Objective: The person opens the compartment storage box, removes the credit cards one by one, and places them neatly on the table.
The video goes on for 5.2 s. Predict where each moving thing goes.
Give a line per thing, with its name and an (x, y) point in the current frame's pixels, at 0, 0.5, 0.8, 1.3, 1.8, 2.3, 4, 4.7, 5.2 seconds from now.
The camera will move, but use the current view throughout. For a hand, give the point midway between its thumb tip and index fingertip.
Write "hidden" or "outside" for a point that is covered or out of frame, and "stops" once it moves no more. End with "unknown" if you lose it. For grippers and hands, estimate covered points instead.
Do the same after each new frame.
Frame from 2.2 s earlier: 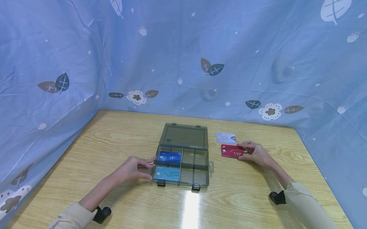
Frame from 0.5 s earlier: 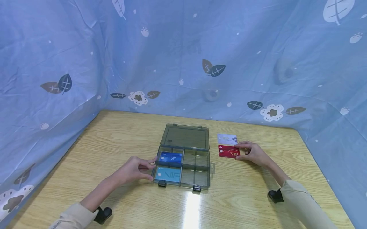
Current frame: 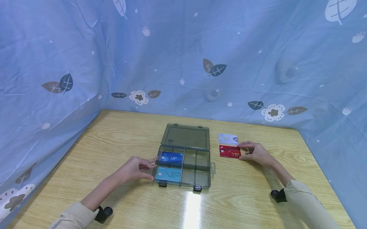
right hand: (240, 153) (244, 149) (250, 146) (246, 155) (238, 163) (225, 171) (177, 174) unknown

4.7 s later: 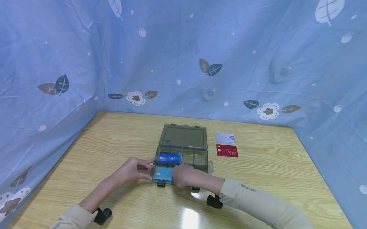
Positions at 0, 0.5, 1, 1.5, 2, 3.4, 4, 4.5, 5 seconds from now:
light blue VIP card: hidden hidden (165, 174) (165, 173) (165, 172) (175, 168) (184, 169) (194, 169) (204, 170)

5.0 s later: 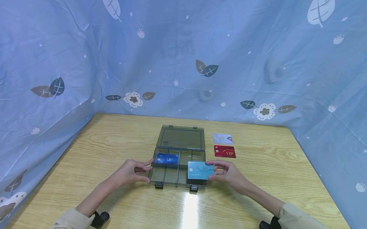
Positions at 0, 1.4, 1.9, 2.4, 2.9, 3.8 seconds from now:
light blue VIP card: (201, 170) (229, 174) (234, 174) (233, 172) (231, 167) (229, 166)
right hand: (208, 172) (237, 174) (242, 175) (241, 173) (239, 168) (235, 168)

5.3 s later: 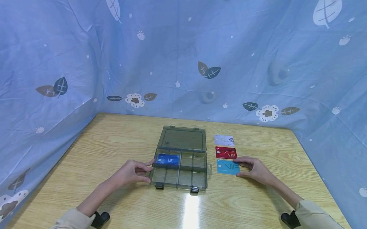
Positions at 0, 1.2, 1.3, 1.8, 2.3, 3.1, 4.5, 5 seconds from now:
right hand: (236, 169) (241, 164) (241, 163) (234, 165) (222, 166) (187, 160) (177, 163) (178, 164)

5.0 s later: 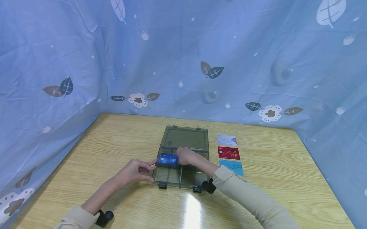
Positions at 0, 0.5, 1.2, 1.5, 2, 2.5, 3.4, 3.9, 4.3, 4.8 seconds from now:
dark blue VIP card: (170, 160) (170, 160) (169, 159) (170, 157) (169, 156) (172, 156) (182, 156) (193, 160) (207, 166) (221, 173)
right hand: (180, 163) (181, 163) (179, 158) (177, 152) (170, 156) (176, 154) (189, 155) (200, 159) (214, 167) (227, 175)

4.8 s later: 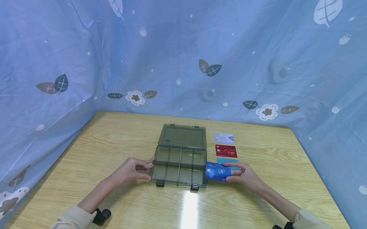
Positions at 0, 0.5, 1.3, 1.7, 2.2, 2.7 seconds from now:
dark blue VIP card: (218, 171) (230, 180) (237, 187) (238, 187) (236, 185) hidden
right hand: (225, 173) (238, 181) (245, 189) (245, 189) (244, 186) unknown

